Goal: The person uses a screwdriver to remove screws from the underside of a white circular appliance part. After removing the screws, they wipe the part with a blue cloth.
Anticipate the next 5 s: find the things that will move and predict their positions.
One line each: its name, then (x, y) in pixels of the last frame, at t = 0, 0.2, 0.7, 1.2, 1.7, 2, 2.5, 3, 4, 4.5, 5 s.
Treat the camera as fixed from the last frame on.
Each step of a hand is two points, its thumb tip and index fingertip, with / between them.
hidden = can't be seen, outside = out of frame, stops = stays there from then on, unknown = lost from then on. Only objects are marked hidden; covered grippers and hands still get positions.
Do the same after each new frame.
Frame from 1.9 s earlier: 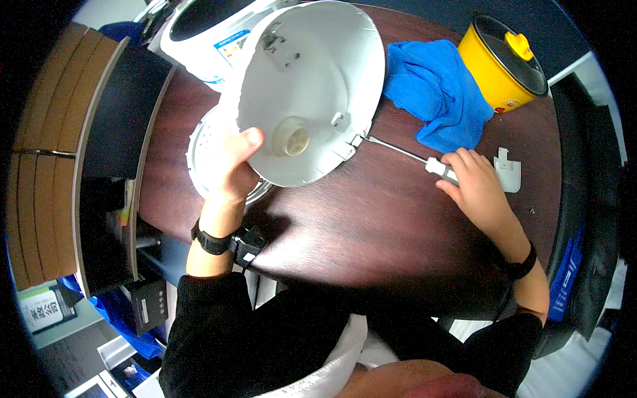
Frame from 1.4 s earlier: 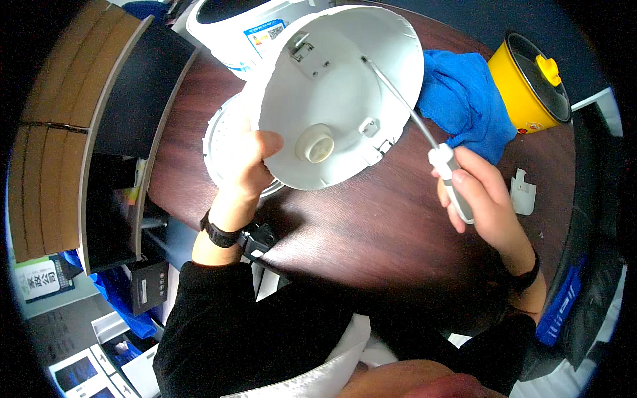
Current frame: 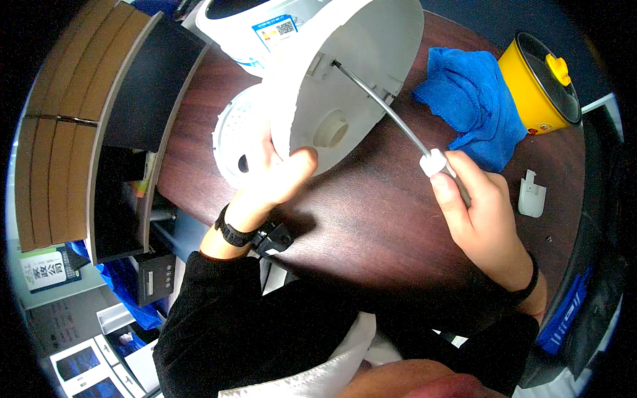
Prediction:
white round rice cooker lid: (343, 80) (344, 86) (346, 86) (343, 85) (337, 88) (328, 86) (338, 91) (330, 89) (342, 90) (347, 92) (341, 90)
screwdriver with white and grey handle: (428, 156) (436, 148) (449, 135) (421, 170) (439, 147) (422, 178) (448, 134) (428, 170) (430, 176) (449, 142) (441, 161)
small metal screw: (333, 63) (332, 65) (337, 67) (333, 67) (322, 65) (317, 69) (322, 72) (319, 71) (326, 68) (332, 70) (326, 66)
left hand: (306, 152)/(293, 87) (307, 156)/(293, 93) (307, 147)/(298, 87) (309, 155)/(295, 98) (296, 157)/(284, 103) (298, 167)/(285, 115) (305, 162)/(295, 114) (303, 163)/(286, 106) (301, 155)/(279, 97) (305, 155)/(294, 96) (303, 143)/(287, 89)
right hand: (432, 179)/(440, 169) (437, 174)/(450, 147) (456, 156)/(462, 134) (429, 188)/(421, 194) (446, 168)/(452, 158) (433, 194)/(426, 216) (459, 159)/(473, 138) (432, 190)/(438, 203) (443, 182)/(436, 218) (457, 167)/(464, 145) (454, 168)/(443, 193)

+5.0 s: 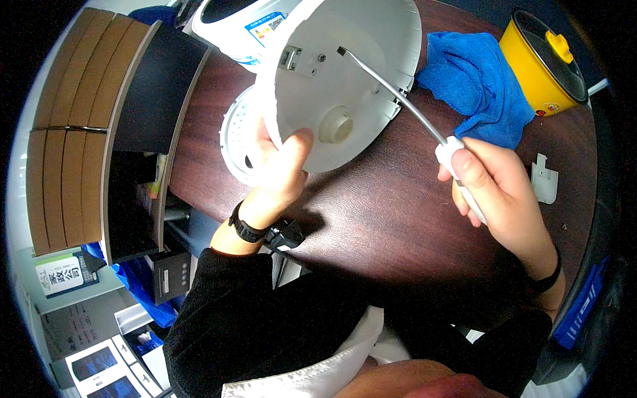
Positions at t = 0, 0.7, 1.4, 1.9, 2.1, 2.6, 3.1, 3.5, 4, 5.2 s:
screwdriver with white and grey handle: (444, 144) (428, 148) (427, 149) (434, 146) (448, 119) (437, 139) (432, 142) (469, 113) (426, 143) (463, 111)
right hand: (457, 150)/(449, 178) (439, 155)/(435, 183) (438, 157)/(436, 185) (433, 166)/(447, 172) (453, 143)/(470, 120) (446, 151)/(449, 173) (435, 161)/(448, 163) (472, 131)/(479, 119) (433, 154)/(452, 178) (473, 129)/(486, 112)

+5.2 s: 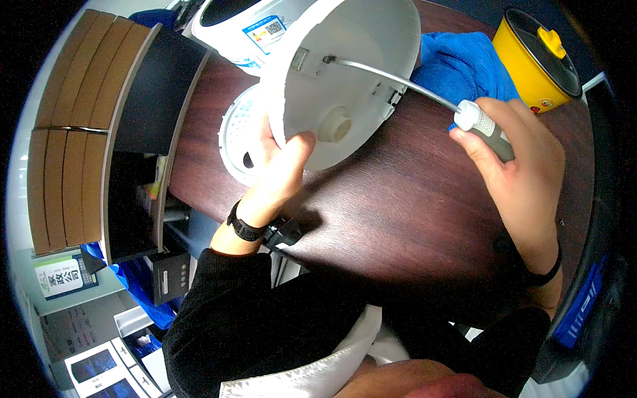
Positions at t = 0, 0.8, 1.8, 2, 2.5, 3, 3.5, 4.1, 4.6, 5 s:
screwdriver with white and grey handle: (458, 109) (442, 132) (429, 137) (431, 136) (471, 111) (453, 174) (420, 166) stops
small metal screw: (326, 60) (331, 61) (324, 59) (327, 60) (324, 58) (305, 53) (301, 67) (301, 73) (298, 74) (295, 77)
left hand: (307, 136)/(288, 78) (310, 136)/(286, 72) (305, 131)/(286, 76) (306, 133)/(288, 74) (305, 130)/(286, 72) (294, 124)/(284, 69) (306, 131)/(288, 73) (313, 137)/(297, 60) (313, 138)/(296, 61) unknown
right hand: (468, 127)/(481, 110) (446, 148)/(461, 141) (430, 155)/(449, 170) (431, 156)/(450, 155) (473, 133)/(486, 119) (472, 177)/(473, 166) (333, 71)/(357, 68) (346, 72)/(346, 58) (349, 74)/(343, 59) (346, 78)/(352, 68)

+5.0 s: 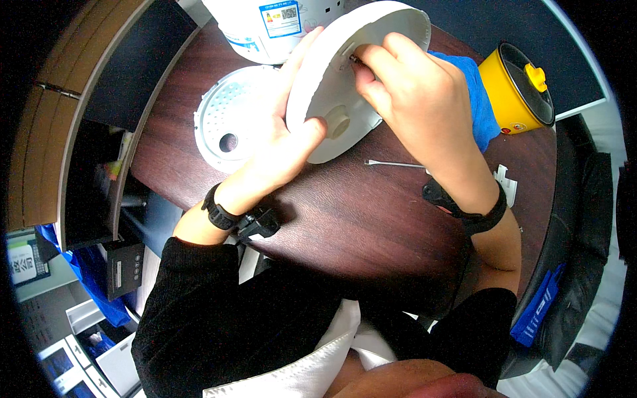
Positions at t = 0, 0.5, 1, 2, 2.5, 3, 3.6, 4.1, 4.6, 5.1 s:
white round rice cooker lid: (355, 79) (355, 78) (356, 79) (323, 72) (326, 74) (358, 85) (437, 112) (427, 131) (394, 148) (362, 103)
screwdriver with white and grey handle: (416, 166) (416, 166) (416, 166) (416, 166) (416, 166) (416, 166) hidden hidden hidden (432, 172)
small metal screw: (353, 58) (352, 54) (393, 69) (516, 217) (520, 223) (525, 230) stops
right hand: (362, 74)/(372, 66) (359, 67)/(368, 58) (396, 83)/(407, 74) (512, 220)/(513, 222) (522, 208)/(523, 208) (450, 132)/(440, 130) (530, 101)/(519, 87) (501, 67)/(490, 64) (441, 62)/(432, 60) (447, 191)/(449, 166)

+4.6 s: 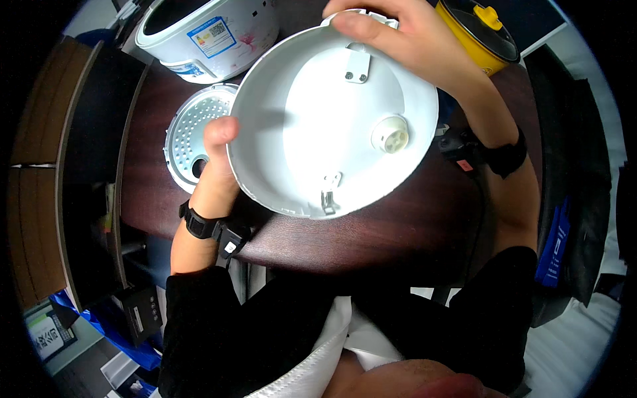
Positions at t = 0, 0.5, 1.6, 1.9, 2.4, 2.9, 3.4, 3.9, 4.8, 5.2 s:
white round rice cooker lid: (332, 117) (294, 87) (284, 76) (285, 74) (283, 86) (279, 100) (278, 102) (273, 103) (273, 106) (271, 108)
screwdriver with white and grey handle: hidden (400, 137) (380, 105) (379, 106) (377, 123) (377, 139) (380, 141) (388, 124) (374, 134) (375, 140)
left hand: (221, 123)/(279, 91) (225, 113)/(258, 84) (232, 129)/(260, 85) (242, 137)/(253, 87) (249, 166)/(256, 118) (224, 171)/(254, 130) (245, 183)/(254, 134) (241, 178)/(246, 124) (233, 198)/(238, 145) (249, 197)/(252, 150)
right hand: (343, 15)/(339, 18) (420, 151)/(414, 125) (408, 126)/(389, 138) (401, 126)/(388, 142) (389, 142)/(401, 157) (386, 154)/(400, 172) (383, 153)/(405, 172) (391, 142)/(408, 133) (383, 140)/(393, 166) (385, 146)/(393, 170)

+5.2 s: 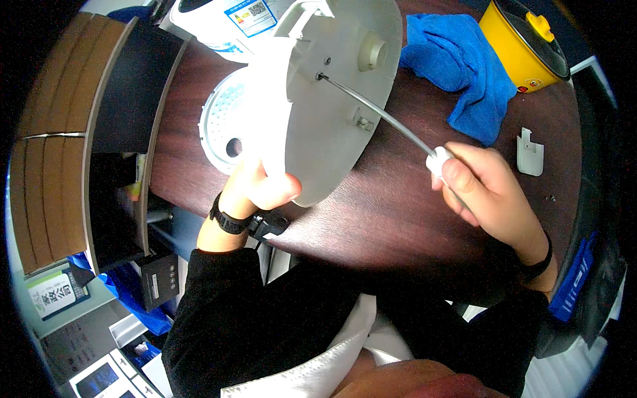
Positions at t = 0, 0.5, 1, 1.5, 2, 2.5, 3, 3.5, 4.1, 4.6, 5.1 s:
screwdriver with white and grey handle: (433, 154) (429, 174) (432, 152) (424, 170) (432, 144) (433, 157) (439, 131) (433, 157) (432, 163) (431, 165) (456, 121)
left hand: (293, 188)/(299, 138) (294, 192)/(301, 153) (302, 189)/(305, 150) (324, 137)/(326, 103) (297, 185)/(297, 140) (311, 195)/(311, 147) (300, 183)/(306, 148) (291, 187)/(302, 163) (300, 186)/(305, 152) (303, 191)/(304, 136) (294, 213)/(293, 151)
right hand: (444, 164)/(444, 185) (445, 161)/(441, 224) (435, 167)/(445, 173) (437, 161)/(435, 217) (434, 160)/(448, 167) (443, 148)/(448, 199) (439, 150)/(454, 143) (451, 141)/(443, 203) (451, 145)/(443, 212) (448, 151)/(443, 212) (458, 138)/(476, 114)

